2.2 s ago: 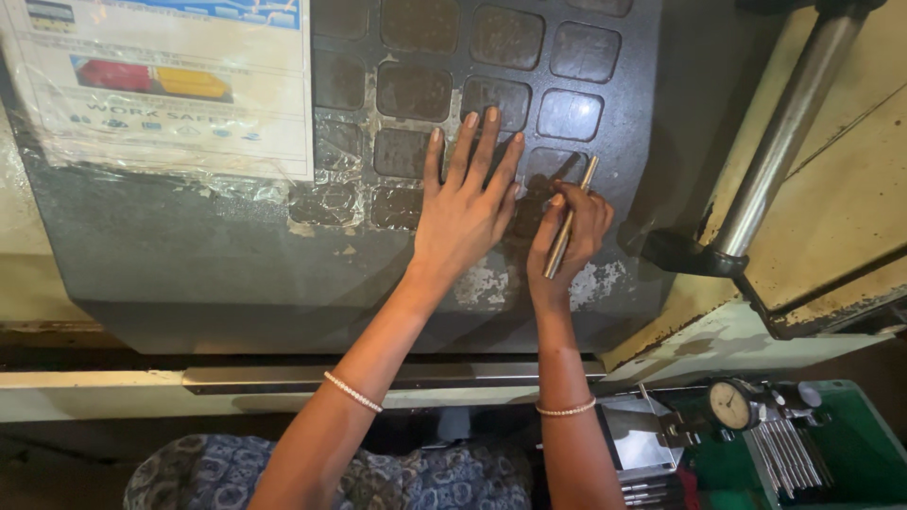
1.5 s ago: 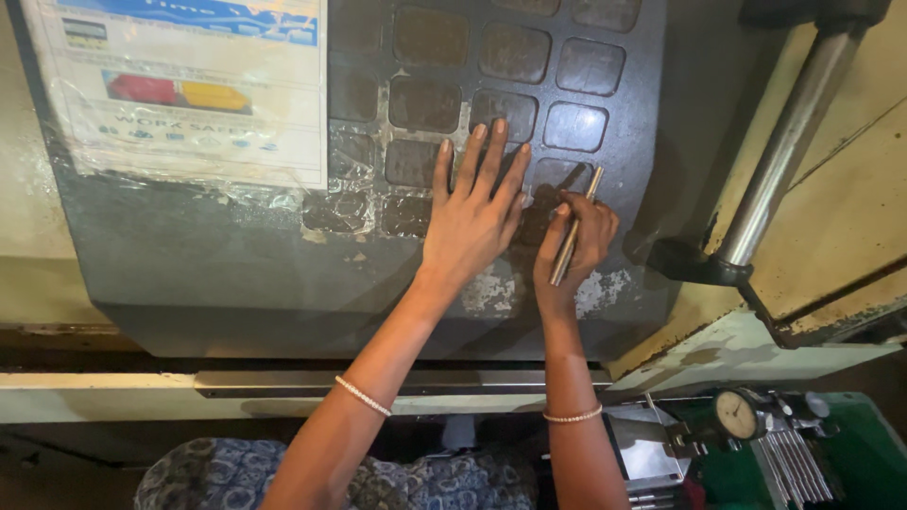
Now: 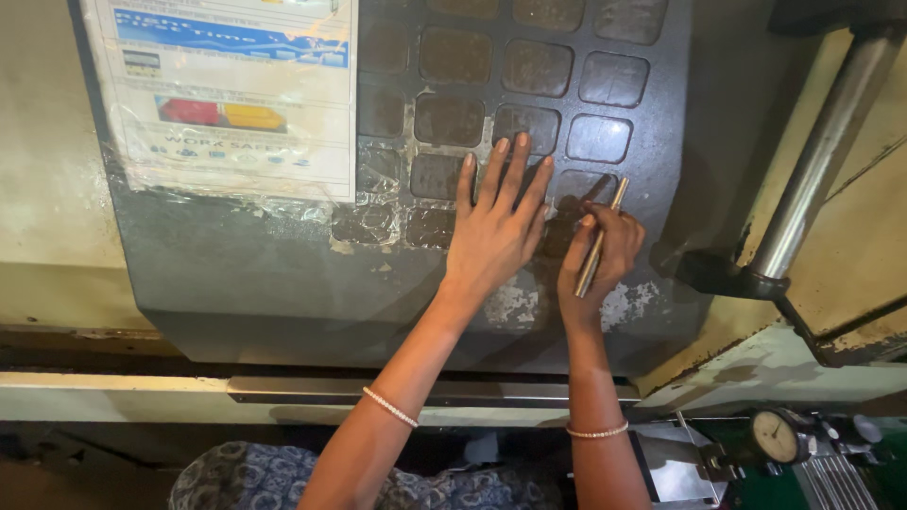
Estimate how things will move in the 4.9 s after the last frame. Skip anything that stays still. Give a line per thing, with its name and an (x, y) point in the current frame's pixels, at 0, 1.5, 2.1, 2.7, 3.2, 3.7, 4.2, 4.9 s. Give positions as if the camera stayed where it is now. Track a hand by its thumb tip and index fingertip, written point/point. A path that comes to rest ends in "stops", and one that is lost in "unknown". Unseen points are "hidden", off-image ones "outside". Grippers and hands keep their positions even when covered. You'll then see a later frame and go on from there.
slim steel rod: (602, 237) (600, 236) (589, 233) (570, 233) (596, 231) (779, 238) (787, 229) (788, 237)
left hand: (544, 210)/(547, 159) (544, 206)/(548, 155) (543, 207)/(543, 157) (549, 209)/(547, 155) (544, 205)/(544, 152) (564, 216)/(546, 154) stops
right hand: (588, 218)/(589, 207) (586, 221)/(587, 208) (577, 219)/(578, 205) (558, 219)/(564, 204) (584, 216)/(588, 196) (767, 217)/(810, 191) (750, 207)/(821, 188) (760, 201)/(821, 193)

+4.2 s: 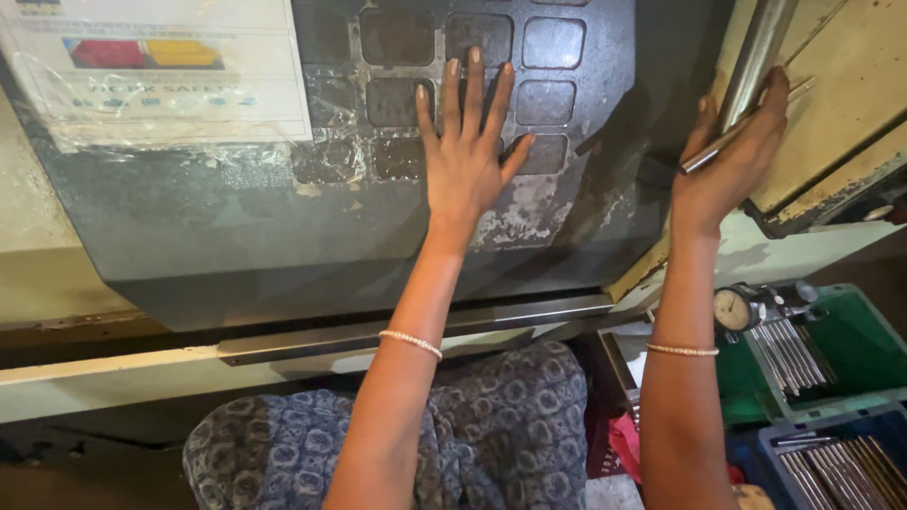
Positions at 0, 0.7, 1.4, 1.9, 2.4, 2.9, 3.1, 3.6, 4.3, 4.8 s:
slim steel rod: (745, 126) (746, 134) (759, 142) (748, 131) (753, 130) (749, 134) stops
right hand: (711, 109)/(778, 80) (720, 101)/(778, 85) (732, 105)/(790, 89) (728, 96)/(781, 79) stops

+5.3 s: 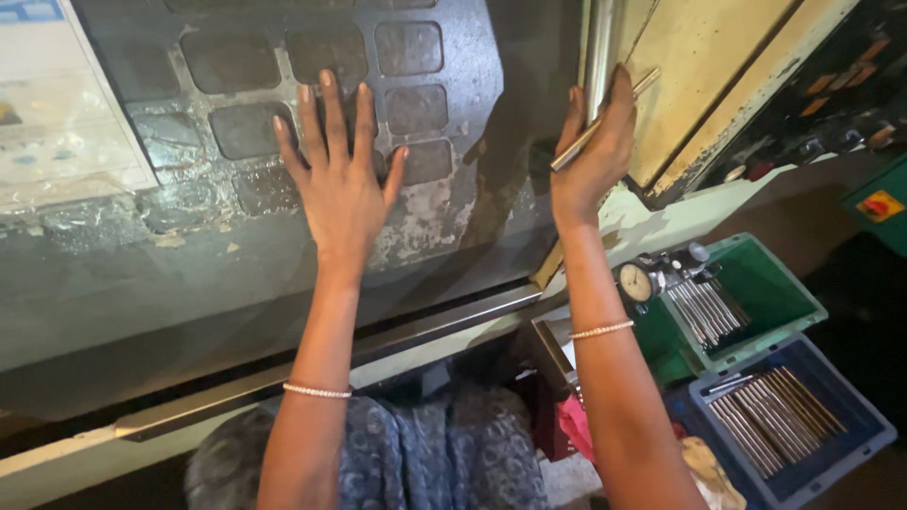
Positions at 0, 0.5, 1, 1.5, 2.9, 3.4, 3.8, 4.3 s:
grey sliding machine door with steel handle: (251, 130) (251, 130) (251, 130) (251, 130) (111, 160) outside outside outside
slim steel rod: (605, 120) (607, 114) (604, 113) (598, 120) (544, 177) (396, 230) (333, 195) (248, 174)
left hand: (404, 146)/(362, 85) (402, 146)/(359, 84) (402, 145)/(359, 87) (400, 148)/(356, 86) (480, 83)/(452, 37) (299, 106)/(279, 73) (36, 119)/(11, 107) outside
right hand: (580, 91)/(624, 67) (583, 83)/(625, 60) (581, 82)/(621, 62) (576, 84)/(617, 65) (544, 144)/(546, 120) (407, 202)/(389, 184) (329, 147)/(314, 164) (231, 126)/(235, 143)

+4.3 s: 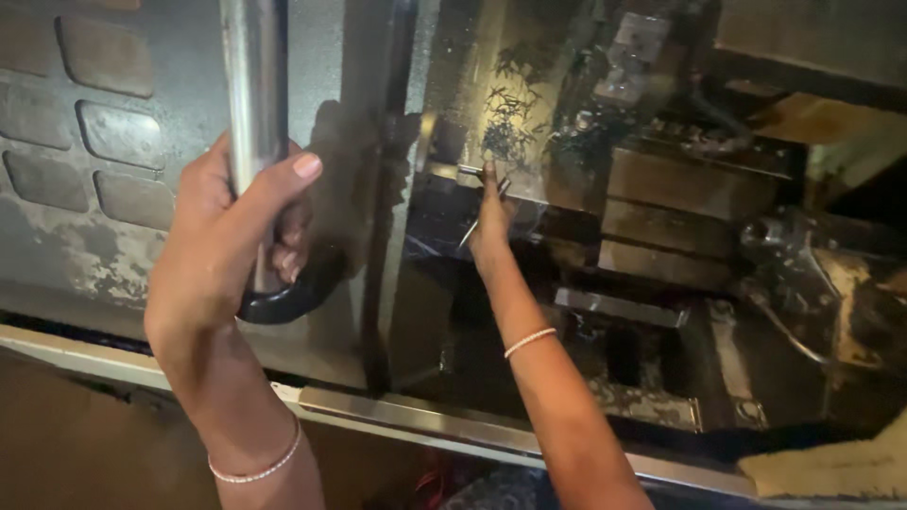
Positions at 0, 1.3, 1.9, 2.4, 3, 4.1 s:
grey sliding machine door with steel handle: (31, 116) (30, 117) (26, 97) (19, 117) (12, 101) (238, 142)
slim steel rod: (485, 214) (475, 212) (486, 164) (481, 168) (470, 164) hidden
slim steel rod: (473, 170) (482, 170) (508, 210) (504, 209) (485, 204) outside
left hand: (305, 160)/(294, 167) (301, 159)/(296, 165) (305, 160)/(295, 158) (295, 155)/(292, 153) (301, 154)/(287, 157) (635, 269)/(584, 195)
right hand: (492, 167)/(486, 182) (497, 153)/(485, 166) (498, 172)/(503, 170) (498, 169)/(504, 166) (496, 156)/(490, 161) (710, 438)/(707, 413)

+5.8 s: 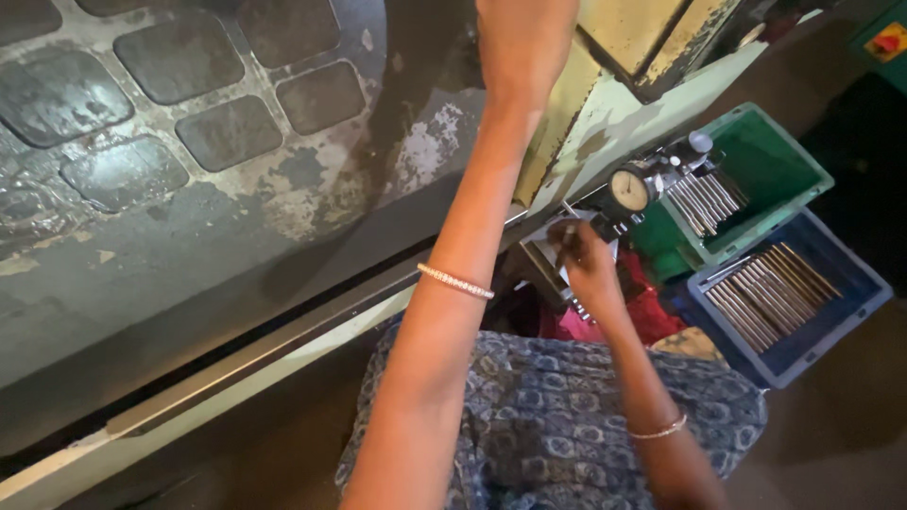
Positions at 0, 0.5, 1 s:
right hand: (558, 248)/(554, 233) (564, 267)/(568, 245) (565, 252)/(568, 242)

